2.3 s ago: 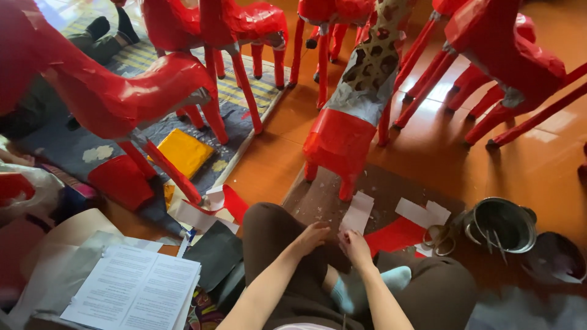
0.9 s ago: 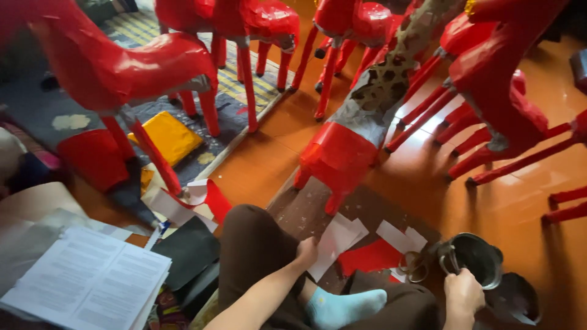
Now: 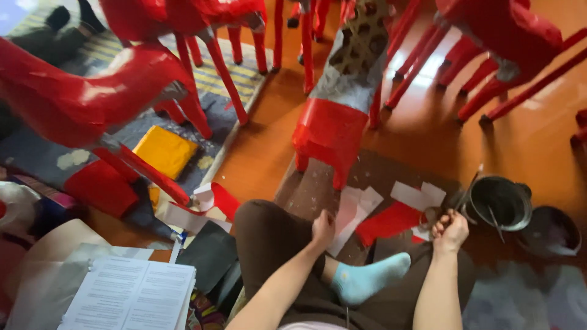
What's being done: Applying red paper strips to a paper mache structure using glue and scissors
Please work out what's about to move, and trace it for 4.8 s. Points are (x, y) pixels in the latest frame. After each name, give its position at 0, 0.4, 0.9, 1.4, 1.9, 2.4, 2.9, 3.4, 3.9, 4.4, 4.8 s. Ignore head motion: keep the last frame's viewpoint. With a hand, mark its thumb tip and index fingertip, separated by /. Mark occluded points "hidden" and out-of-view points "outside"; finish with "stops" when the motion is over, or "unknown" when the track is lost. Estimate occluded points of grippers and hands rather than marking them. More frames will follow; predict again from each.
thin glue brush: (468, 191) (420, 197) (364, 205) (350, 216) (346, 250) (365, 200) (368, 200) (477, 201) (486, 221) stops
red paper strip with white back: (345, 220) (341, 221) (351, 211) (349, 211) (348, 205) (348, 211) (347, 207) (348, 213) (352, 199) (323, 93) (329, 102)
left hand: (332, 218)/(330, 216) (336, 220)/(334, 213) (341, 223)/(343, 215) (341, 226)/(343, 229) (338, 218)/(339, 217) (338, 223)/(342, 222) (334, 233)/(340, 224) (336, 240)/(342, 232) (350, 198)/(348, 193) (275, 83)/(265, 56) (283, 100)/(296, 82)
right hand: (451, 212)/(450, 210) (398, 223)/(394, 221) (376, 230)/(373, 221) (364, 244)/(363, 235) (357, 284)/(356, 279) (370, 230)/(370, 217) (365, 232)/(370, 216) (465, 229)/(468, 223) (347, 210)/(348, 198) (374, 94)/(365, 106) (377, 106)/(369, 122)

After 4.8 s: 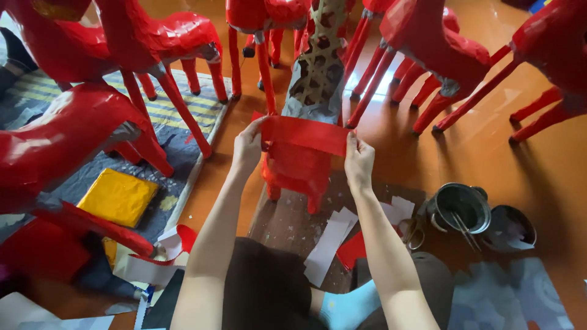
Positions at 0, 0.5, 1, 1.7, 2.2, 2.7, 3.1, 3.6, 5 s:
thin glue brush: (461, 230) (461, 230) (461, 230) (461, 230) (461, 230) (461, 230) (461, 230) (440, 215) (341, 213)
red paper strip with white back: (305, 135) (304, 135) (305, 134) (304, 135) (306, 135) (299, 135) (292, 141) stops
red paper strip with white back: (325, 250) (325, 250) (325, 250) (325, 250) (325, 250) (325, 250) (325, 250) (325, 250) (328, 224)
left hand: (258, 136)/(269, 118) (260, 131)/(266, 118) (268, 137)/(273, 125) (270, 136)/(276, 126) (269, 139)/(275, 127) (265, 140)/(272, 130) (250, 160)/(251, 155) (305, 244)/(290, 235) (319, 240)/(317, 237)
right hand: (352, 134)/(346, 151) (345, 137)/(340, 159) (339, 136)/(334, 157) (339, 138)/(333, 155) (340, 139)/(350, 131) (325, 152)/(329, 129) (341, 168)/(348, 154) (445, 231)/(445, 227) (351, 242)/(346, 235)

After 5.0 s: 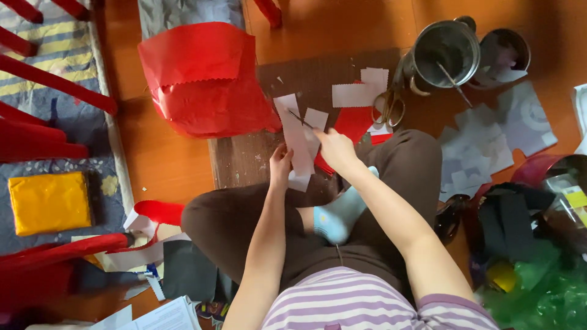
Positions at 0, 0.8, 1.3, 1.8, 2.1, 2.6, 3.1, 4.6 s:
thin glue brush: (302, 120) (324, 179) (310, 128) (303, 110) (292, 112) (301, 123) (421, 77) hidden
partly papered woven horse frame: (194, 32) (194, 32) (194, 32) (194, 32) (194, 32) (177, 35) (175, 29) (200, 24)
left hand: (292, 149)/(289, 145) (290, 160)/(291, 158) (293, 159)/(296, 157) (292, 176)/(292, 177) (282, 152)/(274, 134) (277, 135)/(264, 114) (280, 157)/(272, 139) (277, 132)/(270, 134)
right hand: (325, 142)/(318, 136) (344, 205)/(336, 195) (330, 162)/(322, 144) (321, 138)/(314, 121) (312, 134)/(308, 121) (320, 135)/(315, 126) (393, 85)/(398, 77) (265, 139)/(253, 114)

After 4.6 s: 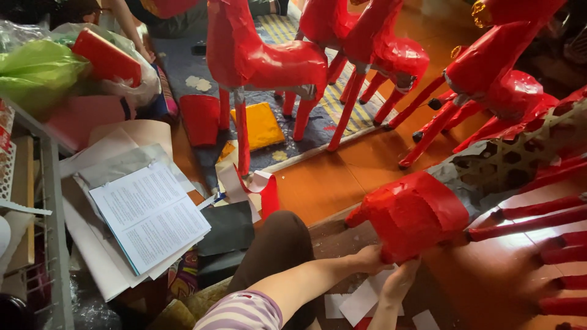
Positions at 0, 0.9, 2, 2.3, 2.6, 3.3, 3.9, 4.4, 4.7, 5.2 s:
red paper strip with white back: (363, 299) (363, 299) (365, 294) (363, 292) (359, 291) (361, 298) (358, 306) (406, 259) (430, 211) (410, 219)
partly papered woven horse frame: (454, 192) (456, 192) (461, 194) (461, 194) (456, 193) (434, 210) (445, 224) stops
left hand: (394, 267)/(387, 261) (375, 278)/(373, 252) (351, 298)/(349, 302) (347, 292)/(346, 292) (345, 300)/(346, 298) (348, 299)/(350, 298) (363, 310)/(368, 309) (385, 221)/(385, 220) (401, 161)/(394, 167) (388, 183)/(377, 192)
right hand: (413, 258)/(419, 244) (407, 302)/(407, 303) (379, 319)/(383, 319) (393, 286)/(411, 285) (376, 260)/(383, 255) (368, 270)/(371, 274) (364, 313)/(366, 297) (449, 309)/(445, 308) (492, 264)/(472, 259) (452, 259)/(460, 250)

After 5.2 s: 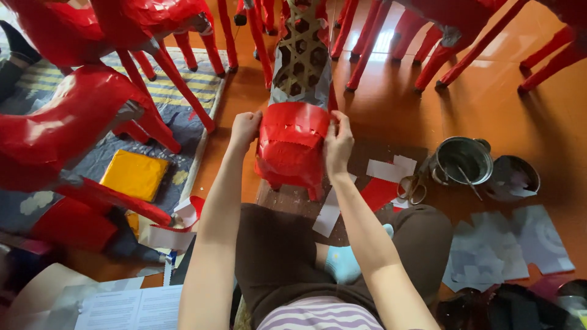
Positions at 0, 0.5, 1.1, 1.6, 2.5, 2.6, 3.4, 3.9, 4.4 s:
thin glue brush: (444, 171) (444, 171) (444, 171) (444, 171) hidden hidden (435, 168) (341, 184) (332, 218)
red paper strip with white back: (294, 121) (293, 123) (293, 114) (288, 114) (281, 125) stops
red paper strip with white back: (327, 213) (327, 213) (327, 213) (327, 213) (330, 197) (329, 200) (327, 200) stops
partly papered woven horse frame: (299, 103) (299, 103) (297, 97) (293, 99) (284, 106) stops
left hand: (259, 112)/(259, 126) (260, 114)/(260, 120) (258, 118)/(267, 109) (257, 118)/(268, 126) (316, 223)/(310, 214) (320, 222)/(306, 212) (323, 217)/(323, 213) (324, 211)/(322, 213) (322, 219)/(323, 222)
right hand: (333, 121)/(331, 110) (326, 128)/(325, 118) (322, 128)/(322, 110) (314, 134)/(314, 118) (441, 179)/(443, 177) (448, 182)/(451, 179) (425, 184)/(420, 185) (365, 206)/(354, 191) (345, 241)/(343, 229)

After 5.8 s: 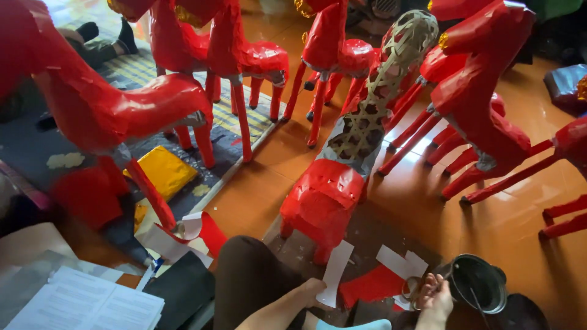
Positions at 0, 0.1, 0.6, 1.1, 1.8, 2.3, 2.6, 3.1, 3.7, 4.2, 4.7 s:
red paper strip with white back: (335, 273) (335, 273) (337, 272) (338, 269) (337, 263) (344, 278) (346, 238) (343, 160) (339, 166) stops
left hand: (327, 286)/(331, 286) (328, 287)/(332, 287) (331, 289)/(332, 286) (328, 296)/(329, 292) (320, 282)/(326, 273) (331, 272)/(338, 267) (313, 223)/(314, 217) (312, 135)/(310, 148) (310, 155)/(310, 163) (306, 153)/(311, 148) (299, 147)/(309, 156)
right hand: (445, 280)/(437, 274) (460, 289)/(449, 277) (401, 283)/(397, 274) (343, 306)/(328, 303) (336, 283)/(336, 286) (351, 287)/(349, 272) (387, 240)/(380, 238) (370, 170)/(371, 179) (365, 179)/(363, 189) (367, 180)/(374, 176) (360, 184)/(360, 182)

